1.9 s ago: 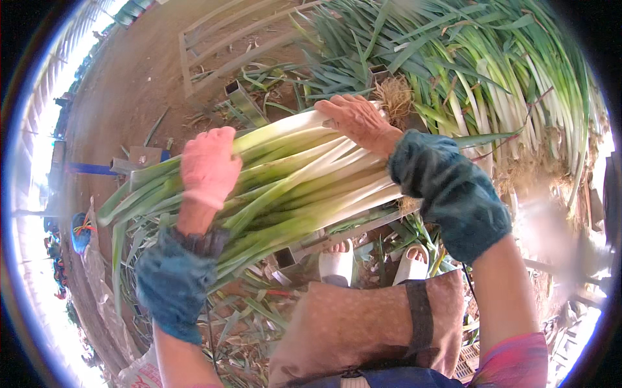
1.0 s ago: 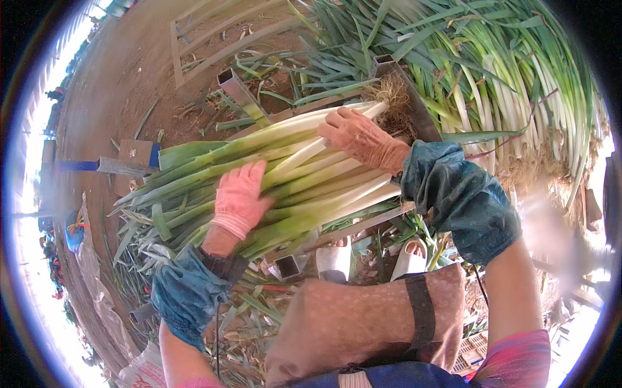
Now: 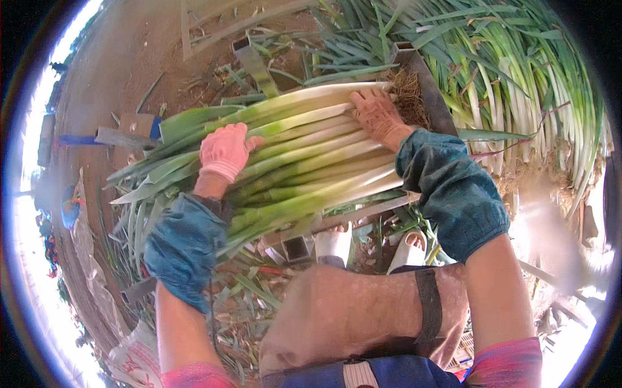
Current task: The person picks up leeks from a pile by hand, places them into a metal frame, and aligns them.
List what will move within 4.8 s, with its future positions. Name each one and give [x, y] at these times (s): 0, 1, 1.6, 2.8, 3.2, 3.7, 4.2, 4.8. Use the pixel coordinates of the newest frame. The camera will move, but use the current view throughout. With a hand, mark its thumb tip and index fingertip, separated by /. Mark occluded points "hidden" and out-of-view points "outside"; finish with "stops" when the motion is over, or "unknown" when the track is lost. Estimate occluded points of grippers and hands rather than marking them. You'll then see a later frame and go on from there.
slender green and white leek: [282, 125] [304, 115] [257, 124] hidden hidden hidden hidden hidden
small bunch of leeks: hidden hidden hidden hidden [596, 143] [593, 136] [588, 118] [588, 166]
left hand: [258, 138]/[240, 130] [273, 116]/[251, 97] [186, 150]/[177, 121] [274, 252]/[263, 211] [315, 225]/[305, 199] [322, 213]/[297, 194] [322, 212]/[300, 198] [546, 218]/[538, 183]
right hand: [350, 106]/[355, 97] [367, 103]/[363, 83] [325, 114]/[323, 82] [538, 167]/[552, 156] [572, 185]/[582, 192] [588, 164]/[589, 166] [573, 157]/[578, 159] [529, 209]/[540, 203]

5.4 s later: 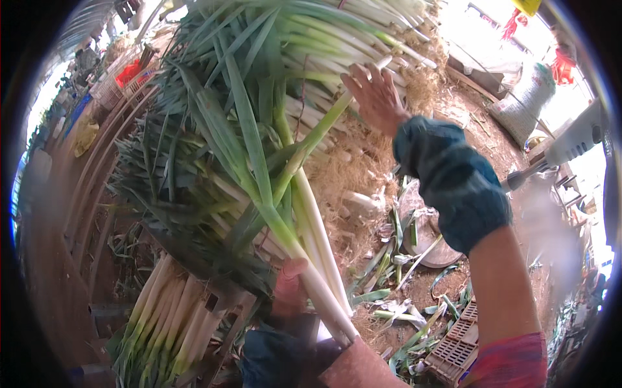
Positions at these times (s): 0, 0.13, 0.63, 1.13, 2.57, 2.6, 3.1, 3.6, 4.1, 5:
small bunch of leeks: [289, 223] [275, 233] [258, 269] [253, 260] hidden hidden [151, 356] [153, 361] [162, 370] [155, 353]
curved pale leek: hidden hidden hidden hidden hidden hidden [147, 329] [161, 338] [131, 334] [133, 338]
left hand: [309, 257]/[327, 241] [290, 266]/[316, 248] [290, 270]/[299, 257] [285, 273]/[306, 260] unknown
right hand: [358, 95]/[343, 70] [343, 92]/[334, 77] [313, 282]/[317, 271] [316, 308]/[316, 272] outside outside/[126, 382] [187, 289]/[163, 289] [188, 311]/[163, 298] [178, 329]/[172, 325] [217, 311]/[203, 309]

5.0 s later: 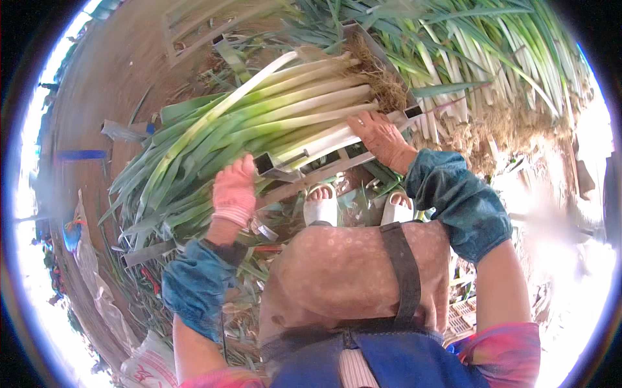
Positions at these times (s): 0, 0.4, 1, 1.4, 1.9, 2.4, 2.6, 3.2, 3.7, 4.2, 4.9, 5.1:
curved pale leek: [219, 110] [219, 110] [218, 113] [277, 145] [277, 134] hidden hidden hidden hidden hidden hidden hidden
bunch of leeks with roots: hidden hidden hidden hidden hidden hidden [518, 35] [518, 35] [528, 43] [521, 40] [476, 51] [472, 59]
left hand: [246, 175]/[246, 157] [246, 155]/[246, 152] [214, 120]/[204, 106] [267, 152]/[267, 138] [270, 146]/[252, 129] [255, 149]/[242, 133] [251, 147]/[240, 134] [246, 158]/[233, 138] [231, 170]/[225, 151] [251, 153]/[235, 136] [301, 146]/[276, 113] [399, 131]/[422, 110]
right hand: [366, 131]/[354, 120] [364, 128]/[350, 112] [362, 132]/[348, 117] [366, 141]/[361, 133] [311, 122]/[307, 98] [384, 98]/[384, 67] [488, 81]/[495, 67] [524, 64]/[527, 59] [542, 79]/[551, 71] [535, 81]/[545, 72] [480, 100]/[500, 85] [480, 104]/[491, 86]

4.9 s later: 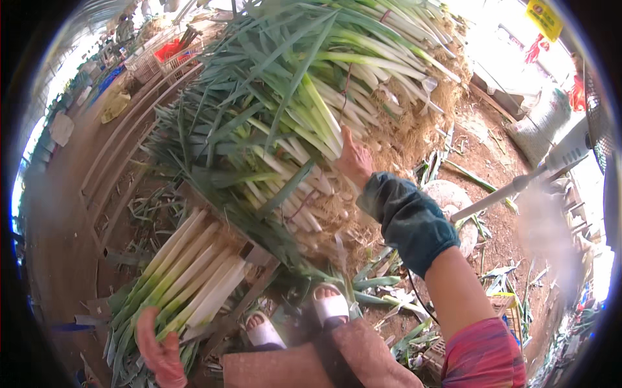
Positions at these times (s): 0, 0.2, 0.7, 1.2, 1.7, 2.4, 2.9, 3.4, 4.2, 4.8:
bunch of leeks with roots: [309, 109] [302, 126] [304, 203] [352, 250] [308, 327] [169, 286] [177, 282] [180, 287] stops
thick green and white leek: hidden hidden hidden hidden hidden hidden hidden hidden [81, 328] [142, 269]
left hand: [171, 332]/[151, 312] [241, 276]/[232, 261] [301, 209]/[323, 207] [367, 258]/[380, 248] [170, 380]/[182, 321] [133, 346]/[146, 340] [156, 282]/[140, 271] [156, 300]/[142, 288] [85, 344]/[70, 334] [142, 276]/[136, 272]
right hand: [335, 159]/[348, 124] [325, 173]/[333, 139] [349, 280]/[341, 234] [414, 365]/[390, 337] outside/[420, 357] [204, 239]/[191, 226] [222, 241]/[201, 232] [215, 237]/[197, 231] [129, 261]/[115, 245] [186, 228]/[187, 218]

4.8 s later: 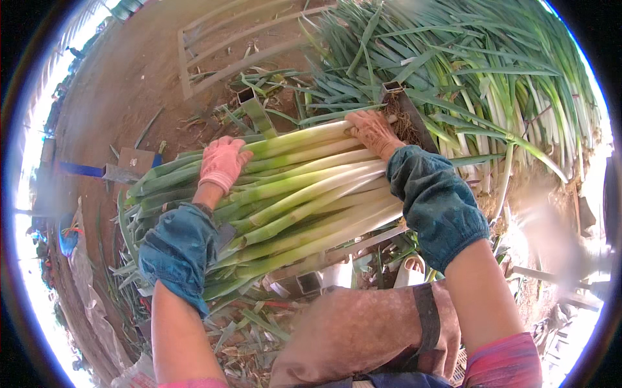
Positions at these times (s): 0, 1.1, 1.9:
thick green and white leek: [277, 145] [319, 140] [319, 140]
leek with long leaves: [520, 143] [503, 136] [500, 97]
left hand: [247, 150]/[239, 142] [220, 144]/[217, 126] [232, 277]/[226, 243]
right hand: [346, 129]/[350, 120] [534, 151]/[534, 140] [499, 126]/[510, 120]

